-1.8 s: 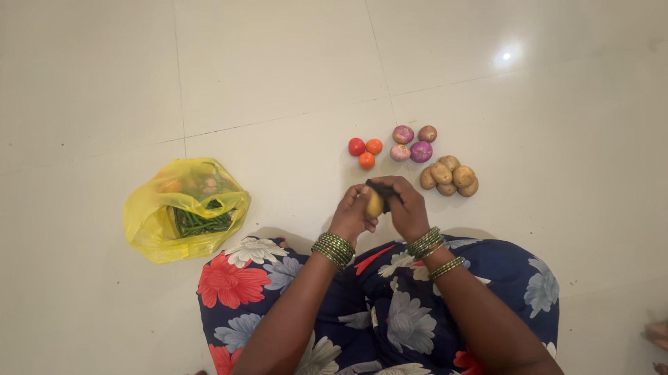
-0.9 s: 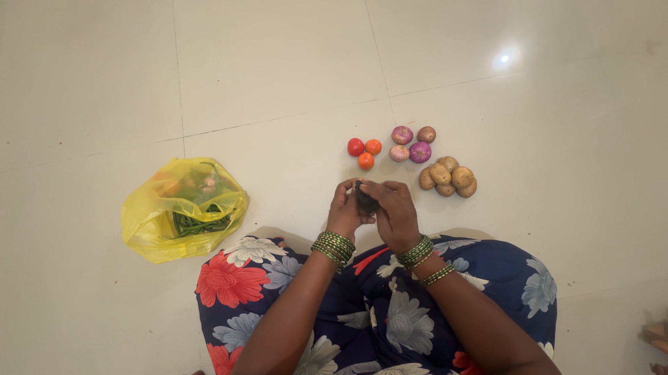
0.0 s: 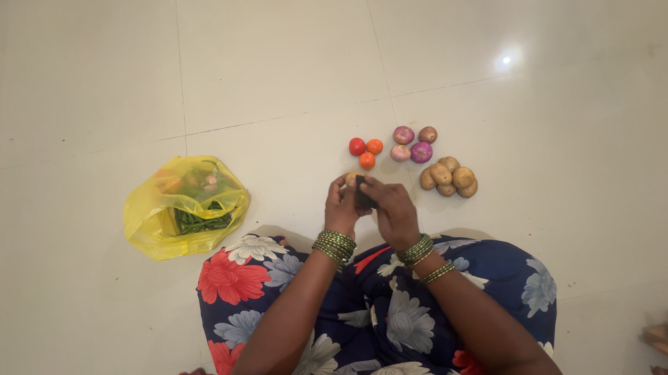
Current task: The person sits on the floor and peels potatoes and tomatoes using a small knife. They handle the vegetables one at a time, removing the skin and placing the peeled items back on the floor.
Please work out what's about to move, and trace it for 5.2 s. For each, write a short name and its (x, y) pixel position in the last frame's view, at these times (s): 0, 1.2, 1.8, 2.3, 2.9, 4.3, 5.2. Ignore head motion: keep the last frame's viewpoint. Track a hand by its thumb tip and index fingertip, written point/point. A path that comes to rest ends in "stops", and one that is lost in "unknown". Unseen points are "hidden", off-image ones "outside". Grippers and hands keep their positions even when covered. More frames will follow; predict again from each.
light brown potato: (353, 186) (363, 190) (369, 199) (360, 190) (369, 198) stops
dark green scouring pad: (364, 194) (375, 189) (378, 191) (371, 190) (378, 191) stops
left hand: (351, 181)/(353, 177) (356, 183)/(363, 178) (360, 186)/(369, 192) (353, 181)/(358, 181) (362, 186)/(367, 189) (360, 183)/(368, 192) (367, 189)/(365, 186)
right hand: (382, 204)/(364, 186) (389, 195)/(374, 175) stops

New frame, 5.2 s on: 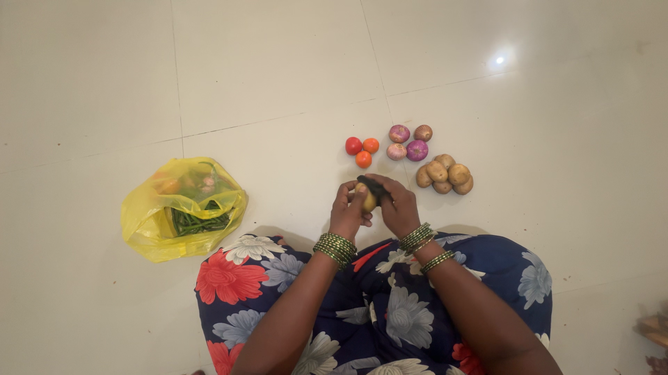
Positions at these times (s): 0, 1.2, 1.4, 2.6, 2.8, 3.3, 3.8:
light brown potato: (366, 197) (368, 191) (368, 190) (359, 203) (370, 216) (359, 207) (366, 206)
dark green scouring pad: (375, 189) (379, 184) (380, 184) (367, 214) (381, 213) (372, 209) (381, 207)
left hand: (365, 187)/(363, 184) (364, 184)/(364, 178) (364, 185)/(363, 177) (355, 201)/(354, 195) (364, 213)/(364, 205) (353, 201)/(354, 192) (361, 205)/(360, 189)
right hand: (384, 192)/(370, 174) (381, 189)/(371, 173) (383, 187)/(374, 169) (382, 223)/(365, 206) (386, 217)/(374, 200) (380, 215)/(373, 196) (392, 213)/(378, 191)

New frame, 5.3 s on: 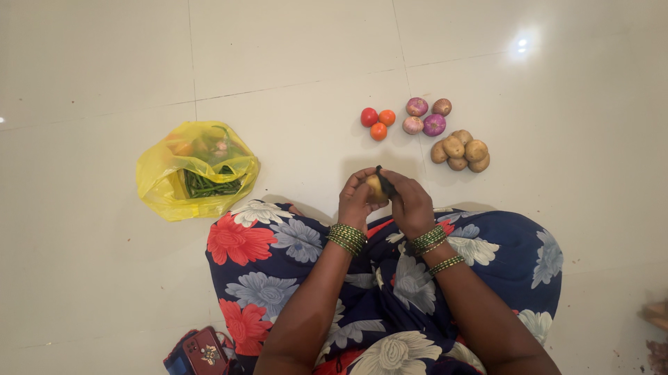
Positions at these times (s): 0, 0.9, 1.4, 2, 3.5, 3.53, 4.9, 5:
light brown potato: (376, 189) (374, 187) (364, 181) (387, 194) (491, 177) (494, 175) (408, 196) (409, 198)
dark green scouring pad: (386, 184) (387, 187) (380, 187) (416, 203) (509, 180) (512, 178) (419, 197) (420, 201)
left hand: (369, 185)/(374, 172) (371, 176)/(373, 172) (358, 175)/(359, 169) (372, 184)/(393, 193) (405, 229)/(389, 213) (405, 229)/(389, 213) (224, 175)/(220, 166) (221, 171)/(219, 157)
right hand: (396, 192)/(385, 170) (400, 193)/(383, 176) (393, 193)/(379, 172) (398, 212)/(395, 174) (491, 192)/(495, 166) (492, 191)/(498, 165) (408, 211)/(411, 183) (409, 214)/(412, 185)

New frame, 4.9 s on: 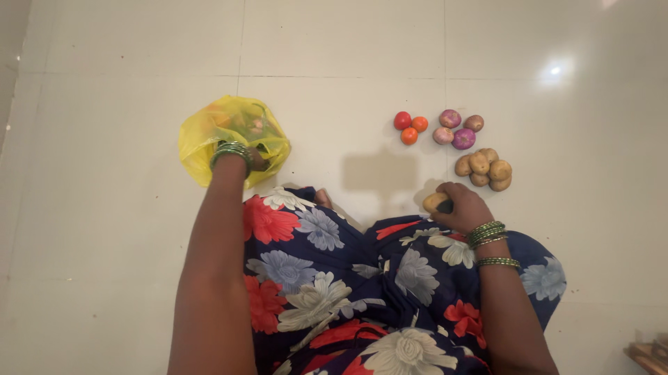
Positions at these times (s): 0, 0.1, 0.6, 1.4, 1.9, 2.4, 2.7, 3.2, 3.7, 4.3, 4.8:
light brown potato: (435, 203) (436, 206) (436, 210) (406, 205) (404, 183) (395, 181) (407, 187) (407, 187) (400, 187) (394, 181) (406, 192)
dark green scouring pad: (446, 206) (446, 210) (447, 213) (425, 208) (433, 185) (402, 190) (421, 186) (420, 187) (408, 185) (404, 188) (415, 179)
left hand: (259, 158)/(256, 149) (256, 154)/(255, 140) (253, 111)/(259, 104) (404, 186)/(410, 196) (393, 170)/(407, 173) (392, 174)/(398, 168) (409, 187)/(399, 171) (412, 188)/(404, 175) (408, 189)/(406, 177) (397, 183)/(395, 169) (407, 193)/(404, 177)
right hand: (433, 218)/(439, 191) (434, 221)/(440, 193) (435, 225)/(439, 197) (412, 216)/(411, 195) (441, 187)/(447, 175) (416, 199)/(406, 181) (422, 187)/(419, 173) (423, 186)/(414, 177) (414, 190)/(410, 175) (408, 197)/(406, 178) (417, 184)/(409, 177)

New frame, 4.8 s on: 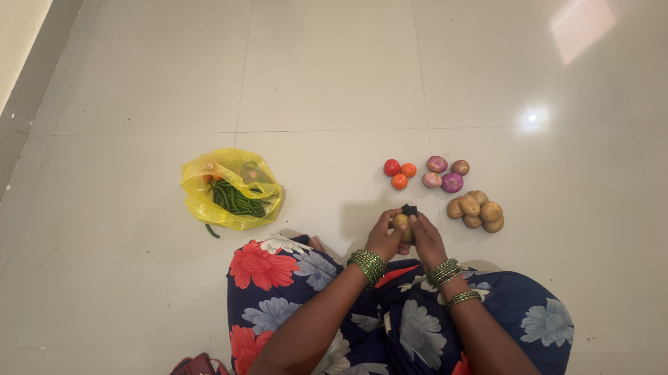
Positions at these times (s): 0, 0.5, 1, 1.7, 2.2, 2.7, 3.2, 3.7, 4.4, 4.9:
light brown potato: (403, 226) (395, 220) (392, 218) (392, 216) (398, 220) (392, 215) (392, 218) (398, 223) (392, 224) (390, 217)
left hand: (403, 227)/(400, 212) (400, 221)/(395, 212) (395, 219)/(388, 207) (398, 218)/(388, 203) (406, 225)/(396, 209) (401, 221)/(389, 205) (401, 224)/(387, 209) (407, 230)/(396, 214) (404, 228)/(391, 216) (402, 228)/(385, 204)

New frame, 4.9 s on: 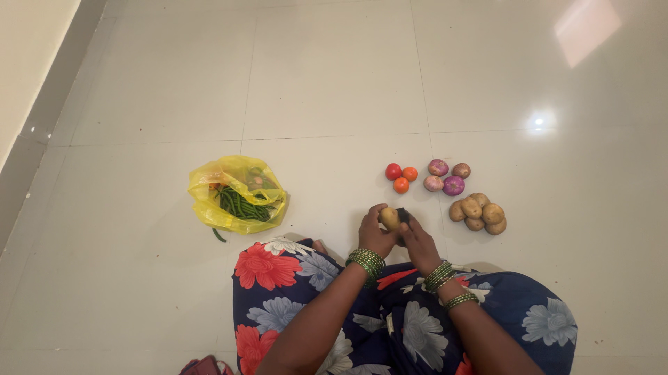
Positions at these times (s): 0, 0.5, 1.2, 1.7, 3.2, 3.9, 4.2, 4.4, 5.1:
light brown potato: (390, 219) (396, 223) (402, 230) (398, 231) (397, 229) (402, 227) (393, 225) (400, 233) (397, 227)
left hand: (403, 229)/(386, 206) (408, 234)/(393, 211) (414, 244)/(399, 216) (410, 242)/(394, 218) (406, 236)/(394, 219) (408, 241)/(399, 213) (403, 231)/(389, 211) (410, 242)/(397, 221) (405, 241)/(390, 214)

